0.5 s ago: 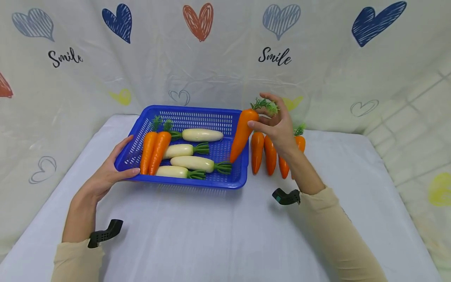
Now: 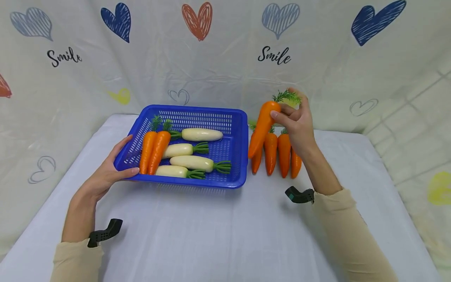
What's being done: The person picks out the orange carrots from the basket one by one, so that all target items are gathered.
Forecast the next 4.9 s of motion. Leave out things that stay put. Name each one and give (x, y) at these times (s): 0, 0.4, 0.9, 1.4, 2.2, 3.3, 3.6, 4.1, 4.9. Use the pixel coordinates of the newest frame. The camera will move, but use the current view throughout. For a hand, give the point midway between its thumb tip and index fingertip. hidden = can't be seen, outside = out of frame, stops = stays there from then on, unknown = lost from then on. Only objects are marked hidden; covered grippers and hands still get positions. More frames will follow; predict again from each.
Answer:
orange toy carrot: (263, 127) (285, 133) (293, 134) (299, 138) (313, 144) (312, 158) stops
right hand: (287, 100) (300, 103) (307, 113) (311, 117) (323, 126) (319, 141) stops

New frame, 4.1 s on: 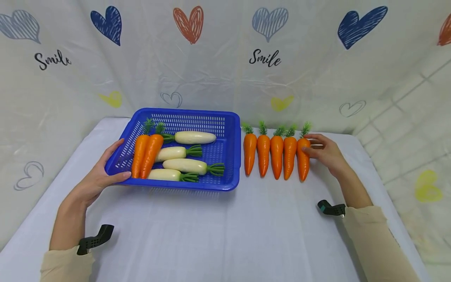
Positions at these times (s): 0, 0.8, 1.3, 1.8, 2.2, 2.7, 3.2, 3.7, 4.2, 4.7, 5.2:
right hand: (310, 142) (312, 141) (311, 143) (312, 143) (311, 144) (313, 142) (307, 137) (290, 134) (275, 134) (263, 134) (251, 134)

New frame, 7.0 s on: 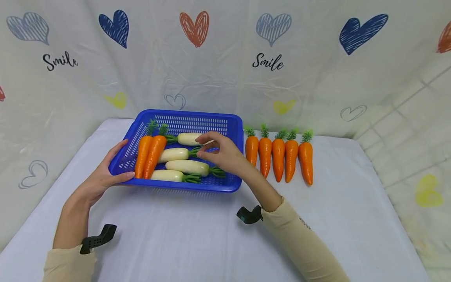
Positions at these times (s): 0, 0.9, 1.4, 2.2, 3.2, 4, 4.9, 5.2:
orange toy carrot: (154, 155) (154, 155) (154, 155) (154, 155) (155, 152) (168, 150) (179, 147) (185, 145)
right hand: (203, 148) (182, 158) (174, 157) (159, 159) (156, 154) (164, 155) (177, 155) (185, 151)

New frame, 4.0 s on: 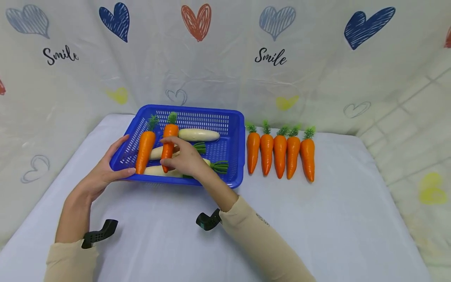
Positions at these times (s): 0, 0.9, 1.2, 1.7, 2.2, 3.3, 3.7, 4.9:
orange toy carrot: (169, 146) (181, 143) (187, 141) (203, 134) (213, 132) (231, 128) (239, 129) (269, 130)
right hand: (166, 151) (179, 151) (186, 147) (202, 141) (213, 137) (232, 135) (240, 136) (272, 135)

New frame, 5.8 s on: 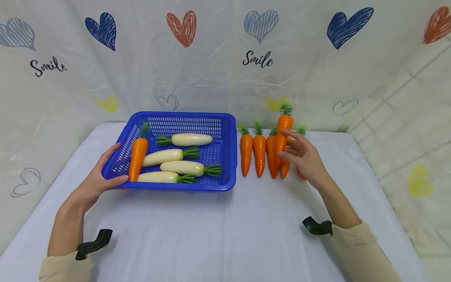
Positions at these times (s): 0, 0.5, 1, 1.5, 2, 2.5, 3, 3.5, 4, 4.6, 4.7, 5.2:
orange toy carrot: (283, 137) (301, 139) (313, 141) (316, 151) (315, 156) stops
right hand: (286, 142) (305, 143) (318, 145) (321, 154) (321, 158) (320, 156) (321, 156) (318, 149) (294, 145) (260, 146) (255, 147) (236, 146)

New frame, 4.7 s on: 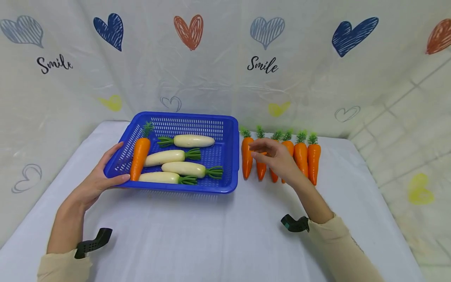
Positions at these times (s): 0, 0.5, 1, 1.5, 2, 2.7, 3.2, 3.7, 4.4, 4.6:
right hand: (257, 150) (239, 149) (218, 153) (200, 156) (186, 159) (176, 160) (163, 162) (155, 163) (148, 163) (146, 164)

